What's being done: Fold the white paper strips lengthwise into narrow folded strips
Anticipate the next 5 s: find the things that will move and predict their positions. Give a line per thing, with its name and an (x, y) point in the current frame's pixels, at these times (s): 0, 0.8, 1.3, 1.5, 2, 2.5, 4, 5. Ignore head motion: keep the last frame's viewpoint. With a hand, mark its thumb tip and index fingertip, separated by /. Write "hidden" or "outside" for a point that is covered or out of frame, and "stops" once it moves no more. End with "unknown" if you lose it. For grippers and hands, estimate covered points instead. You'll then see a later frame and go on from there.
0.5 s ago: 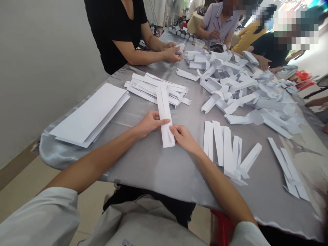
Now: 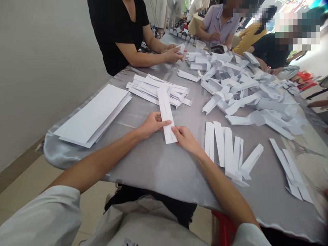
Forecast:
folded white paper strip: (167, 115) (163, 111) (171, 125) (173, 126) (173, 126) (170, 130) (170, 128) (174, 140)
left hand: (174, 123)/(171, 118) (171, 118)/(168, 113) (171, 131)/(175, 119) (170, 133)/(175, 120) (169, 133)/(177, 125) (173, 129)/(177, 120) (178, 129)/(170, 109) (179, 134)/(180, 123)
right hand: (170, 126)/(176, 138) (167, 151)/(176, 163) unknown

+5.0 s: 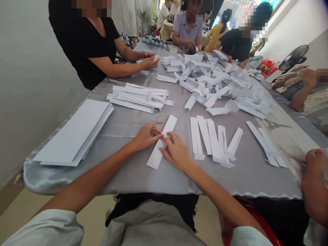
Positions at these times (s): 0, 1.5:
left hand: (165, 135)/(165, 124) (148, 136)/(162, 132)
right hand: (161, 148)/(161, 140) (152, 162)/(149, 160)

